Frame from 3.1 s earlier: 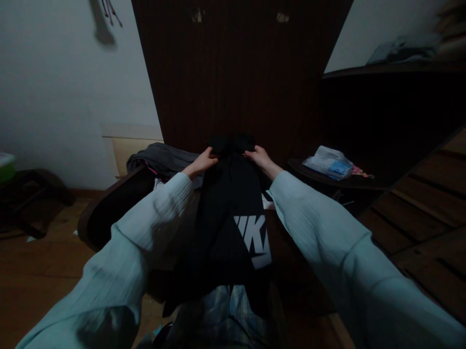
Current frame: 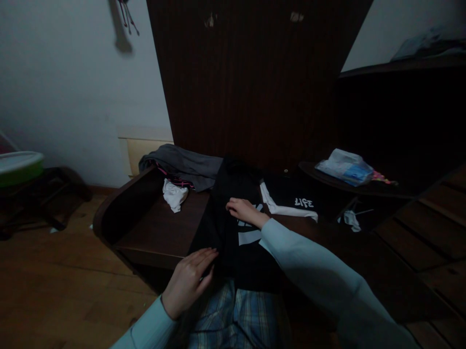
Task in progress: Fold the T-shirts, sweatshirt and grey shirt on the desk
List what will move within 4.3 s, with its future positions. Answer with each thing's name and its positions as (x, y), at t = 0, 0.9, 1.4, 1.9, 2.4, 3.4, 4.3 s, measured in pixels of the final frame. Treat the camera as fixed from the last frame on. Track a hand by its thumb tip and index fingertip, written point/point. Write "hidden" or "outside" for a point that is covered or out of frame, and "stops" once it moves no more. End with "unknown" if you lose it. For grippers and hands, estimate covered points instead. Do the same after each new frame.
left hand: (210, 268)/(221, 254) (211, 280)/(222, 276) (216, 280)/(224, 280) (216, 279)/(235, 266) (232, 284)/(249, 272) (252, 306)/(255, 271) (220, 208)/(218, 208)
right hand: (231, 210)/(226, 210) (234, 204)/(230, 204) (237, 204)/(231, 205) (244, 200)/(239, 201) (256, 222)/(251, 222) (240, 183)/(239, 179) (254, 207)/(254, 205)

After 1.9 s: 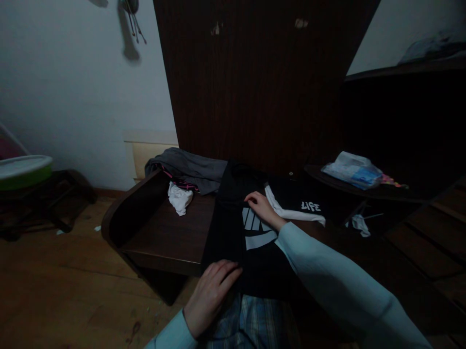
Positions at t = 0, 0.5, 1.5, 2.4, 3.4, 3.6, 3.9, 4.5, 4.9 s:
left hand: (224, 284)/(242, 270) (240, 289)/(257, 276) (261, 312)/(263, 276) (226, 211)/(223, 211) (239, 203)/(234, 205) (243, 202)/(239, 204) (245, 206)/(242, 209) (243, 206)/(244, 207) (244, 205)/(245, 205)
right hand: (250, 203)/(245, 203) (262, 225)/(257, 225) (245, 186)/(244, 181) (260, 210)/(260, 208) (270, 206)/(268, 207) (266, 208)/(267, 210) (269, 207)/(267, 209) (268, 208)/(269, 203) (267, 208)/(269, 204)

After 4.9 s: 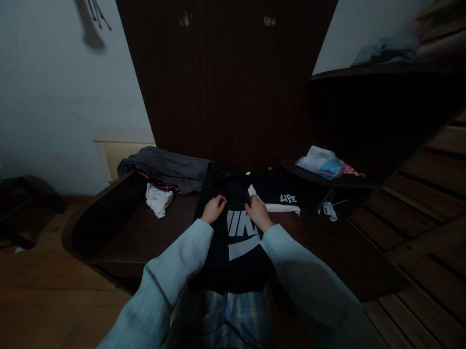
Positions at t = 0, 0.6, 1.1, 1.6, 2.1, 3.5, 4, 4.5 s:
left hand: (225, 203)/(227, 203) (229, 207)/(229, 200) (229, 207)/(230, 203) (230, 207)/(230, 202) (224, 212)/(222, 213) (229, 214)/(229, 217) (220, 250)/(228, 235) (225, 261)/(229, 252)
right hand: (248, 204)/(250, 200) (259, 259)/(256, 244) (267, 266)/(261, 258) (265, 265)/(263, 261) (250, 242)/(251, 243) (248, 240)/(244, 240) stops

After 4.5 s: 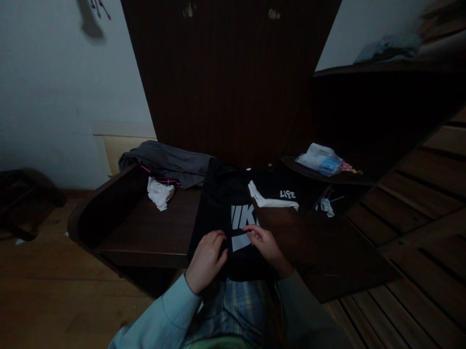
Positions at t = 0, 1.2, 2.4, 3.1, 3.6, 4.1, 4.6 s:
left hand: (226, 250)/(229, 243) (196, 273)/(196, 267) (205, 219)/(203, 222) (203, 208)/(199, 201) (200, 241)/(196, 221) (199, 238)/(200, 224) (208, 217)/(209, 201)
right hand: (248, 233)/(242, 231) (269, 277)/(265, 271) (262, 226)/(263, 229) (259, 209)/(260, 210) (268, 244)/(266, 223) (264, 237)/(262, 226) (259, 222)/(255, 216)

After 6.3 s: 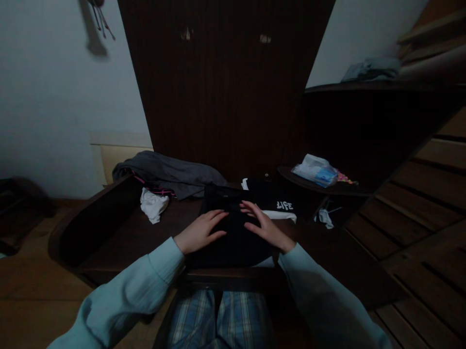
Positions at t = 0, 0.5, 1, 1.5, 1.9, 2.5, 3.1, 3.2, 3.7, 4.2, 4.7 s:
black Nike T-shirt: (229, 229) (227, 228) (227, 228) (228, 230) (227, 230) (229, 240) (227, 242) (228, 243) (229, 240) (227, 239) (224, 236)
left hand: (224, 231)/(229, 214) (225, 234)/(227, 221) (225, 241)/(225, 225) (206, 213)/(204, 201) (207, 203)/(206, 203) (194, 237)/(200, 225) (205, 280)/(212, 262) (211, 285)/(219, 261) (213, 281)/(226, 265) (201, 267)/(212, 262) (207, 264)/(217, 252)
right hand: (245, 222)/(242, 202) (229, 236)/(229, 219) (230, 234)/(236, 219) (246, 208)/(252, 191) (246, 200)/(242, 192) (271, 246)/(257, 237) (268, 259)/(266, 257) (269, 240)/(266, 238) (252, 218)/(245, 212) (256, 213)/(247, 209) (258, 261)/(251, 254)

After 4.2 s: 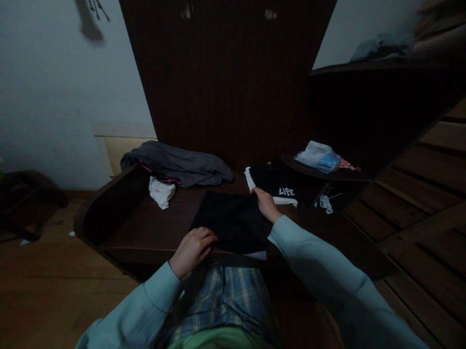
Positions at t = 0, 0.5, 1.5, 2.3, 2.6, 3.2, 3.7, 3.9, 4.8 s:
black Nike T-shirt: (232, 223) (229, 220) (228, 211) (225, 211) stops
left hand: (209, 246)/(219, 242) (215, 243)/(223, 233) (207, 228)/(201, 230) (203, 228)/(193, 224) (201, 216)/(198, 225) (197, 215)/(196, 218) (197, 213)/(195, 211) (196, 215)/(193, 210) (197, 233)/(195, 217)
right hand: (259, 200)/(250, 196) (261, 242)/(254, 236) (261, 215)/(263, 217) (258, 227)/(261, 216) (259, 214)/(256, 213) (250, 214)/(252, 209) (248, 211)/(253, 205) (250, 208)/(255, 206) (252, 234)/(251, 230)

